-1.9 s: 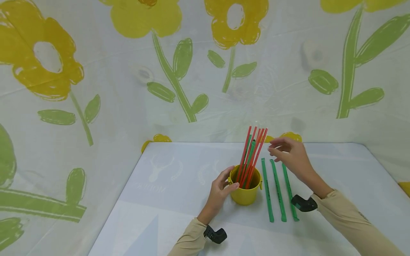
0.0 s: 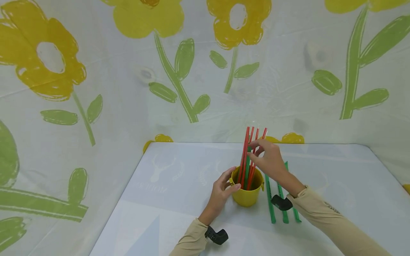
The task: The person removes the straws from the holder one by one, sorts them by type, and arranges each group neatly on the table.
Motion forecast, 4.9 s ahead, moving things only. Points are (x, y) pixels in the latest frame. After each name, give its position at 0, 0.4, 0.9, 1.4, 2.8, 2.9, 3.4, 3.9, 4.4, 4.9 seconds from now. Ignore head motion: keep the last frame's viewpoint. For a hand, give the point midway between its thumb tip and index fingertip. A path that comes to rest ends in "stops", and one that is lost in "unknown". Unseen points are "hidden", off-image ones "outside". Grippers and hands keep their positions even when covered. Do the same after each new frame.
green wrapped straw: (247, 169) (248, 169) (248, 170) (248, 171) (263, 158) (264, 156) (277, 150) (289, 148) (297, 149) (303, 154)
right hand: (248, 150) (249, 151) (249, 153) (249, 159) (270, 141) (272, 140) (286, 135) (300, 130) (306, 130) (310, 134)

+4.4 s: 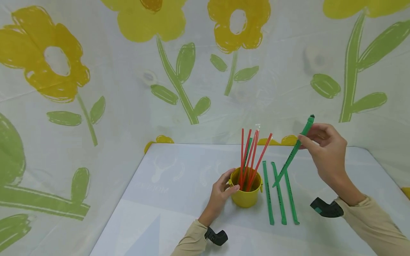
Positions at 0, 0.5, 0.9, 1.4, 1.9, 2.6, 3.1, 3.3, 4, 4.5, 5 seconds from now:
green wrapped straw: (294, 151) (298, 155) (301, 160) (303, 169) (307, 178) (307, 188) (303, 192) (301, 193) (301, 195) stops
right hand: (303, 133) (308, 137) (308, 140) (308, 146) (307, 152) (303, 163) (298, 169) (298, 171) (297, 175) (299, 174) (300, 164)

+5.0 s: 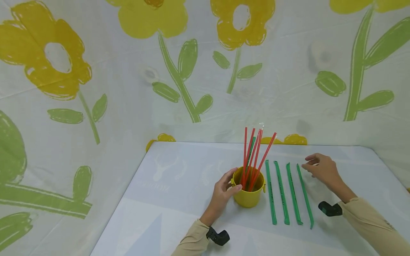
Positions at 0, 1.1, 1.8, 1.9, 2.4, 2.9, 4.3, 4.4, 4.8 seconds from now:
right hand: (304, 163) (293, 150) (279, 147) (277, 147) (266, 146) (260, 144) (243, 143) (243, 143) (244, 146)

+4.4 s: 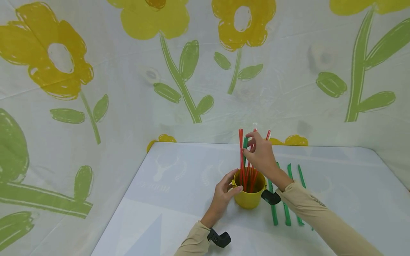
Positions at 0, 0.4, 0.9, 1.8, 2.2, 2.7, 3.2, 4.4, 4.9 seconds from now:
green wrapped straw: (245, 163) (244, 165) (248, 160) (259, 150) (267, 150) (283, 149) (295, 154) (317, 171) (321, 178)
right hand: (244, 143) (245, 146) (251, 144) (268, 130) (277, 126) (294, 124) (305, 128) (320, 140) (322, 144)

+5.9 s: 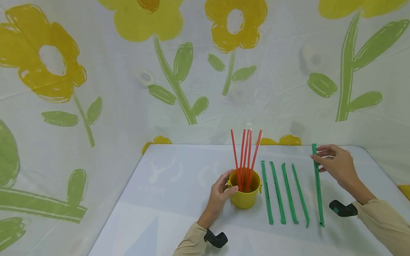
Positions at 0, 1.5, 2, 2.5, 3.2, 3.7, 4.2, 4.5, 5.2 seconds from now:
green wrapped straw: (318, 186) (312, 195) stops
right hand: (315, 152) (303, 170) (304, 168) (302, 160) (292, 153) (280, 150) (269, 150) (263, 150) (255, 152)

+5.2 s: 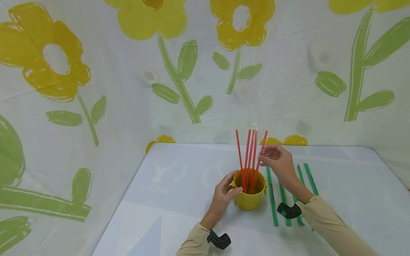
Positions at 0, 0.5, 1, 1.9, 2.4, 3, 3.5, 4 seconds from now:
red straw: (259, 161) (261, 158) (266, 153) (277, 144) (283, 141) (303, 135) (318, 136) (325, 139)
right hand: (260, 152) (263, 149) (269, 142) (283, 132) (291, 130) (311, 124) (326, 124) (334, 126)

